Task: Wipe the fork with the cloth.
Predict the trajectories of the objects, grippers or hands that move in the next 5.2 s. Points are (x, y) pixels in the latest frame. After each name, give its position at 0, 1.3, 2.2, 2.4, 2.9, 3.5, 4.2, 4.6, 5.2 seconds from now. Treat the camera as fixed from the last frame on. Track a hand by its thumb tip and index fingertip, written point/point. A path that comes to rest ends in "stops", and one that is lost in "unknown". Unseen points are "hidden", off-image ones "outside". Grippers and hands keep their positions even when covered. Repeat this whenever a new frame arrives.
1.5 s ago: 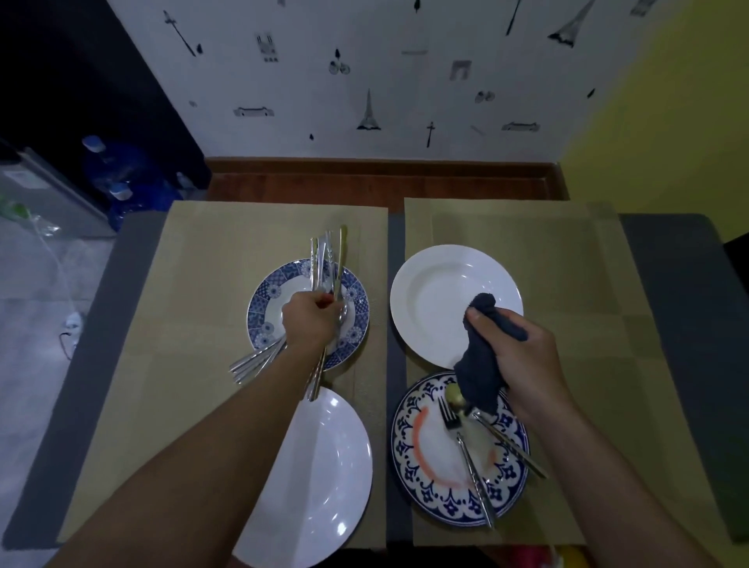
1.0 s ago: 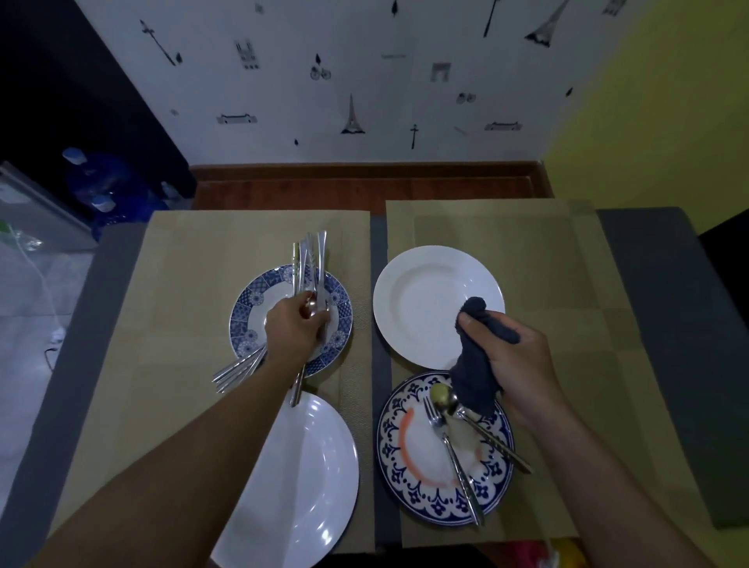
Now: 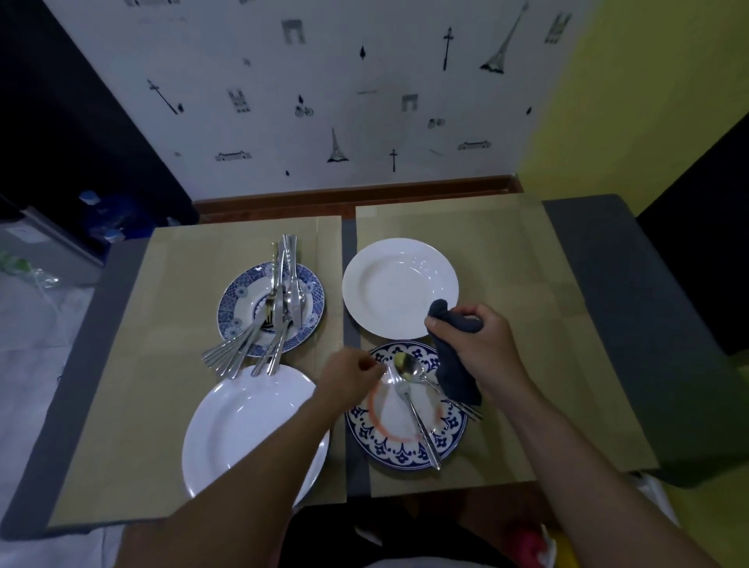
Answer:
dark blue cloth: (452, 354) (417, 321) (416, 346) (418, 350) (412, 318) (410, 313) (416, 317) (406, 326) (437, 351)
silver fork: (413, 413) (404, 381) (403, 339) (398, 342) (396, 350) (409, 326) (409, 351) (406, 338) (387, 301)
left hand: (384, 363)/(378, 375) (409, 361)/(417, 374) (408, 336)/(411, 341) (405, 342)/(402, 345) (405, 345)/(400, 353) (403, 331)/(407, 324) (375, 293)/(377, 294) (368, 285)/(375, 285) (326, 283)/(321, 279)
right hand: (427, 320)/(445, 317) (416, 318)/(406, 294) (396, 312)/(402, 319) (390, 317)/(397, 314) (403, 306)/(403, 284) (407, 301)/(407, 320) (386, 316)/(392, 304) (388, 314)/(379, 291) (419, 313)/(433, 306)

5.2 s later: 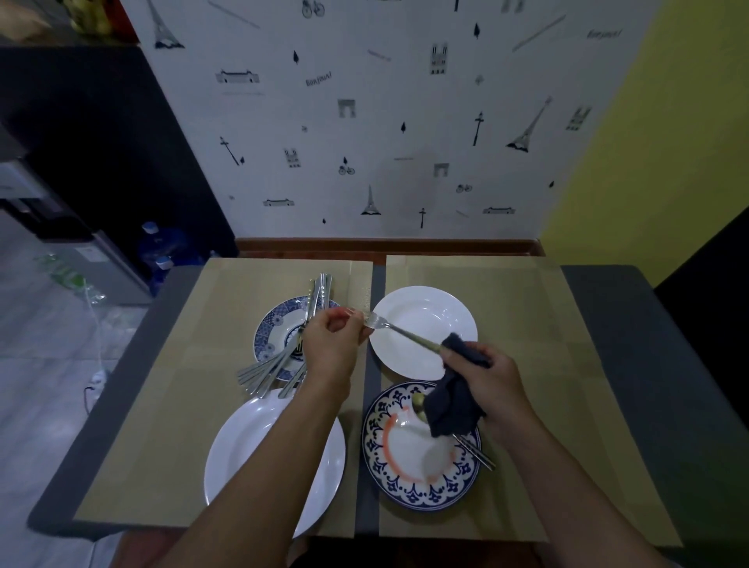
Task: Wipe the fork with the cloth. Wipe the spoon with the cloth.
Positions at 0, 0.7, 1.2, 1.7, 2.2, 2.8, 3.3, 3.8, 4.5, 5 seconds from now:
dark blue cloth: (454, 389) (426, 360) (413, 367) (397, 369) (394, 360) (399, 355) (420, 359) (464, 383) (499, 421) (464, 410)
silver fork: (412, 337) (427, 321) (406, 320) (375, 316) (286, 297) (296, 309) stops
silver spoon: (453, 433) (453, 433) (453, 433) (453, 433) (453, 433) (453, 433) (453, 433) (453, 433) (442, 436) (426, 410)
left hand: (360, 315)/(355, 312) (413, 346)/(416, 345) (401, 347)/(409, 353) (363, 343)/(370, 340) (285, 316)/(282, 314) (296, 324)/(292, 321) (297, 326)/(297, 320) (387, 376)/(385, 377) (444, 441)/(443, 447) (427, 411)/(429, 414)
right hand: (440, 351)/(453, 347) (435, 318)/(425, 319) (408, 338)/(413, 318) (387, 338)/(385, 321) (389, 332)/(389, 318) (394, 330)/(395, 317) (415, 331)/(417, 318) (459, 348)/(463, 335) (492, 384)/(496, 371) (451, 375)/(450, 360)

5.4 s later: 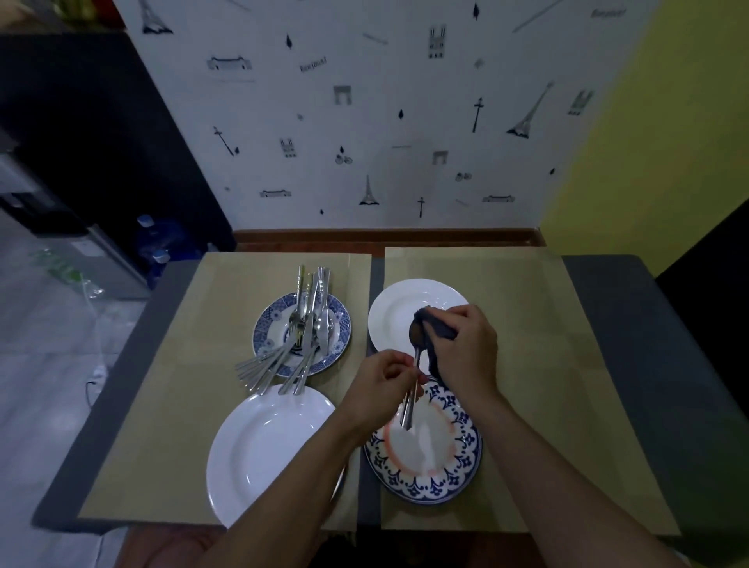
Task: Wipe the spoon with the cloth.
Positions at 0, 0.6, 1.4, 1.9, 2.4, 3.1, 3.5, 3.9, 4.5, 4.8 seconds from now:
dark blue cloth: (434, 335) (399, 332) (379, 383) (390, 327) (407, 355) (365, 334) (375, 319) (367, 342) (379, 309) (352, 334)
silver spoon: (414, 374) (380, 330) (364, 327) (375, 345) (363, 312) (405, 276) (394, 268) (391, 287) (383, 295) (376, 285)
left hand: (412, 370)/(416, 369) (374, 328)/(380, 331) (350, 263)/(354, 264) (360, 277)/(369, 278) (311, 267)/(319, 264) (349, 293)/(352, 304) (352, 309)/(351, 318) (342, 321)/(353, 332) (333, 330)/(344, 323) (330, 322)/(343, 319)
right hand: (424, 324)/(425, 308) (374, 305)/(380, 314) (349, 346)/(355, 343) (369, 306)/(371, 307) (403, 334)/(401, 341) (377, 297)/(363, 300) (368, 294)/(381, 285) (356, 315)/(364, 308) (379, 281)/(380, 295) (349, 312)/(349, 301)

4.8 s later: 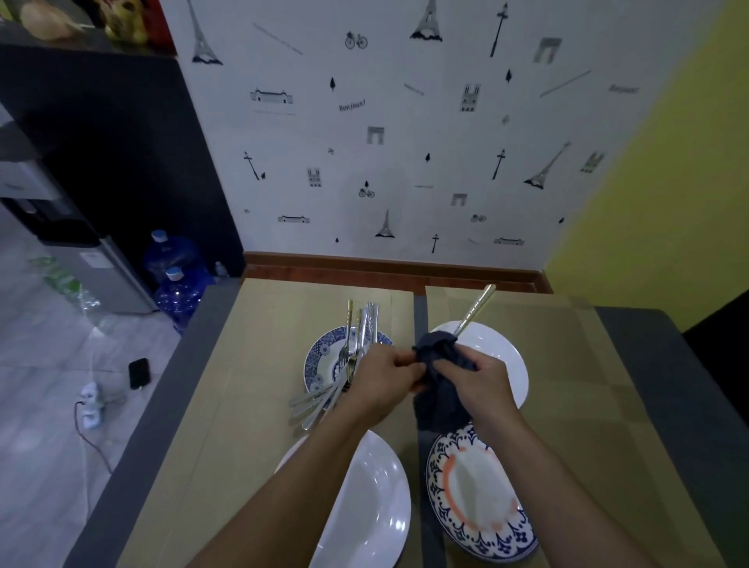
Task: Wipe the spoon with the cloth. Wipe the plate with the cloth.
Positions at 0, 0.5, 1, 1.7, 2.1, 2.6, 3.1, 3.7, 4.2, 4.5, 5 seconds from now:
dark blue cloth: (439, 382) (438, 384) (452, 386) (485, 391) (488, 463) (480, 480) (510, 411) (481, 367) (468, 408) (508, 377) (482, 385)
silver spoon: (456, 333) (365, 320) (346, 338) stops
plate with bold navy patterned rim: (483, 491) (483, 491) (483, 491) (483, 491) (483, 491) (489, 494) (528, 448) (529, 412) (514, 401) (500, 396) (504, 405)
left hand: (417, 368)/(429, 366) (347, 360)/(356, 358) (332, 362)/(328, 360) (378, 368)/(376, 363) (452, 449)/(446, 448) (450, 438)/(449, 449) (472, 394)/(474, 406) (464, 365)/(467, 384) (458, 352)/(460, 370) (448, 353)/(449, 367) (450, 353)/(450, 373)
right hand: (434, 360)/(437, 348) (433, 358)/(440, 349) (449, 360)/(450, 357) (482, 363)/(484, 358) (485, 428)/(483, 424) (482, 489)/(502, 454) (511, 447)/(519, 413) (493, 376)/(495, 349) (464, 419)/(453, 378) (507, 408)/(519, 368) (485, 386)/(489, 358)

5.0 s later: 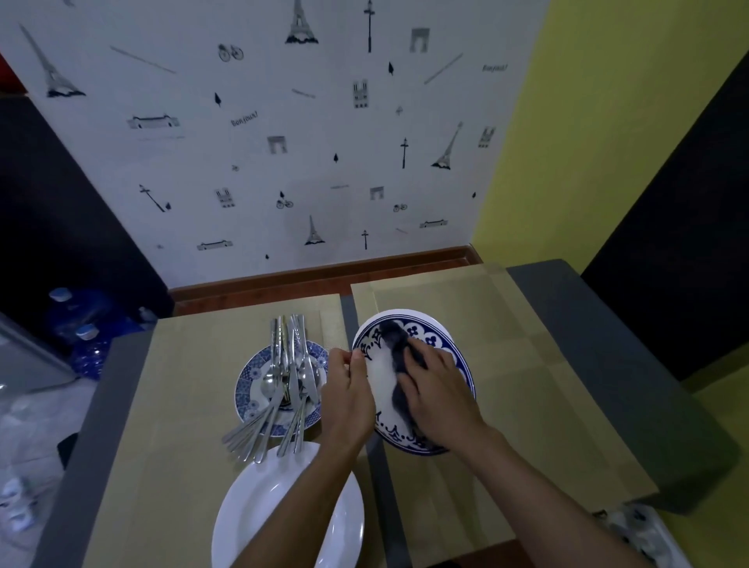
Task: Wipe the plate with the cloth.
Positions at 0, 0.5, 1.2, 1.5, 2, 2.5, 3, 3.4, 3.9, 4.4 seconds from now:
dark blue cloth: (400, 369) (409, 362) (415, 377) (367, 392) (366, 362) (389, 394) (362, 410) (438, 407) (459, 432) (454, 432)
plate with bold navy patterned rim: (412, 384) (405, 383) (387, 379) (402, 388) (389, 374) (377, 370) (388, 368) (405, 405) (434, 470) (430, 475)
left hand: (356, 348)/(362, 366) (347, 351)/(356, 366) (334, 344)/(345, 359) (344, 350)/(353, 367) (329, 342)/(342, 356) (323, 334)/(333, 348) (325, 337)/(337, 353) (353, 370)/(359, 384) (389, 431)/(390, 442) (383, 453)/(380, 448)
right hand: (401, 369)/(404, 341) (406, 378)/(404, 349) (426, 388)/(416, 365) (363, 398)/(351, 371) (375, 368)/(366, 356) (393, 411)/(389, 385) (375, 410)/(351, 402) (458, 390)/(428, 391) (477, 415)/(450, 414) (470, 415)/(442, 414)

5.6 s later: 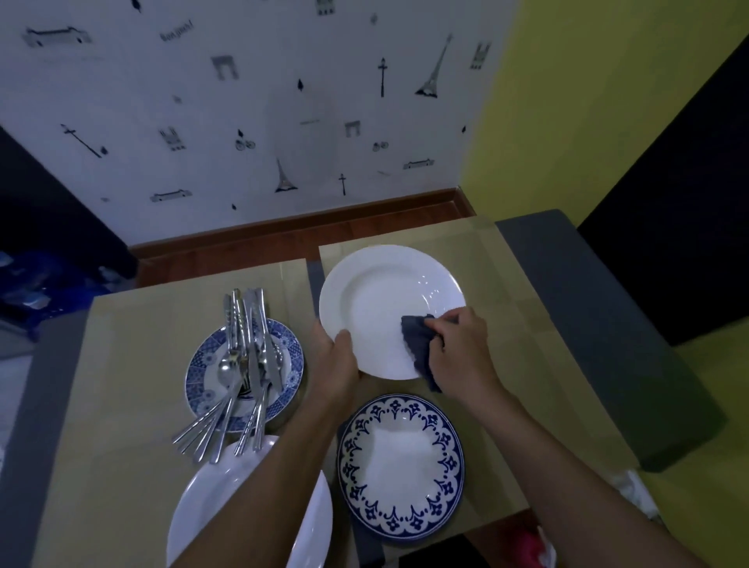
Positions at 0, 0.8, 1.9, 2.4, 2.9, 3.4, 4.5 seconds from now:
dark blue cloth: (420, 347) (372, 340) (434, 393) (450, 382) (435, 371) (436, 360) (494, 294)
small plain white plate: (392, 312) (402, 359) (377, 325) (375, 329) stops
left hand: (349, 331)/(337, 306) (339, 353)/(344, 337) (332, 340)/(322, 320) (341, 347)/(325, 333) (372, 322)/(357, 321) (422, 315)/(436, 316) (415, 215)/(419, 233)
right hand: (446, 334)/(428, 329) (370, 349)/(389, 294) (457, 374)/(436, 382) (469, 366)/(454, 371) (454, 353)/(436, 353) (444, 343)/(439, 335) (535, 253)/(582, 284)

